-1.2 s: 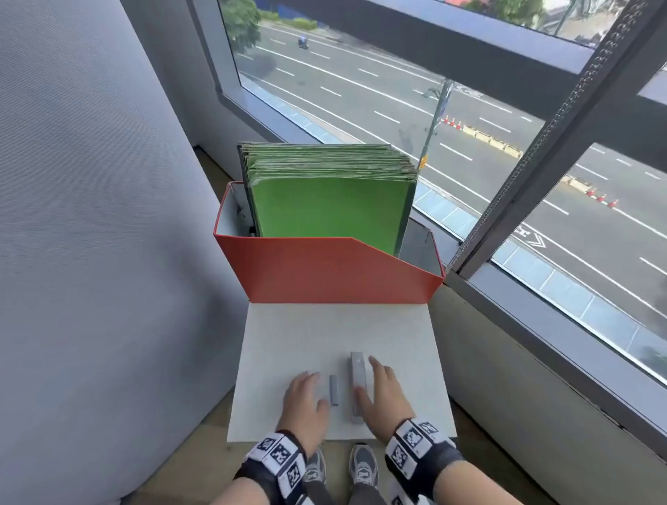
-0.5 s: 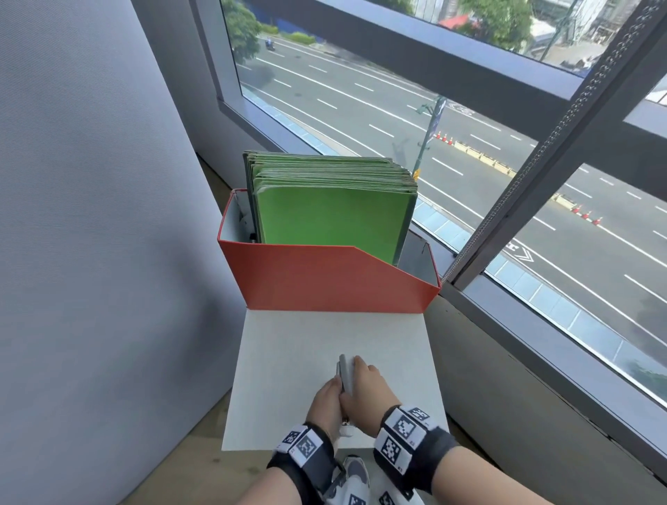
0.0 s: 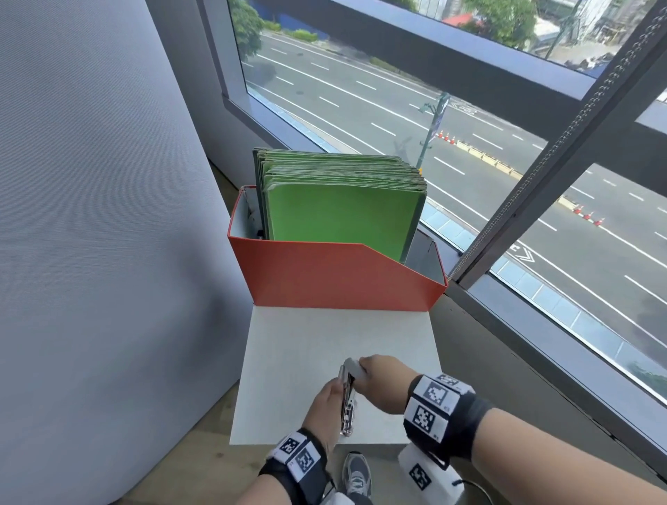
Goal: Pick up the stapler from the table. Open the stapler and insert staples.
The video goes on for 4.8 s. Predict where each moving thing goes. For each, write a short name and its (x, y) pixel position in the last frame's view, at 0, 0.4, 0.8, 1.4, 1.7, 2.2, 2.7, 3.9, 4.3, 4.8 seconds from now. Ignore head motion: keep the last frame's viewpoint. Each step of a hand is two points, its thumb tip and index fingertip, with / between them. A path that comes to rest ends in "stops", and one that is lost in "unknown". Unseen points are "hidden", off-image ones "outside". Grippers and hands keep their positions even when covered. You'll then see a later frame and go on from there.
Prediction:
light gray stapler: (347, 399) (347, 379) (336, 381) (300, 378) (296, 381) (330, 370) (356, 363) (346, 360) stops
strip of metal staples: hidden hidden hidden hidden hidden (348, 361) (358, 362) (348, 384) (348, 391) hidden
left hand: (338, 380)/(351, 394) (336, 384)/(357, 394) (320, 382)/(345, 402) (288, 379)/(316, 392) (282, 382)/(310, 394) (321, 369)/(344, 380) (347, 363)/(367, 378) (338, 362)/(357, 371) (339, 365)/(356, 375) (335, 365)/(357, 377)
right hand: (355, 373)/(367, 384) (359, 327)/(364, 330) (339, 331)/(347, 333) (328, 380)/(342, 370) (339, 386)/(342, 376) (352, 349)/(351, 346) (364, 357)/(359, 354) (344, 376)/(344, 370) (347, 380)/(348, 383) (355, 357)/(356, 367)

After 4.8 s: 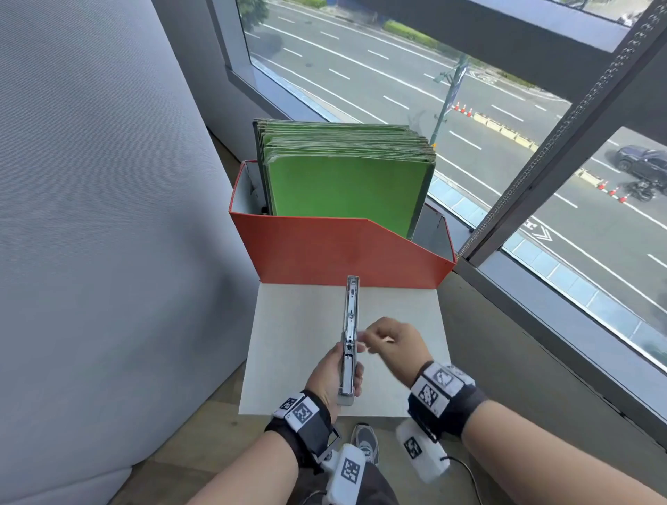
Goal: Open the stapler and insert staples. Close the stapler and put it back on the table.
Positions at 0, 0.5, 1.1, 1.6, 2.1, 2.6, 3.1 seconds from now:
light gray stapler: (349, 340) (352, 349) (348, 343) (347, 344) (350, 347) (382, 318) (411, 314)
left hand: (340, 341)/(362, 353) (340, 352)/(364, 365) (345, 338)/(359, 343) (361, 326)/(359, 335) (363, 336)/(364, 337) (393, 312)/(390, 313) (422, 317)/(415, 312)
right hand: (359, 334)/(360, 344) (360, 285)/(361, 292) (345, 293)/(344, 288) (352, 353)/(354, 348) (354, 362)/(350, 367) (388, 335)/(385, 321) (416, 323)/(411, 315)

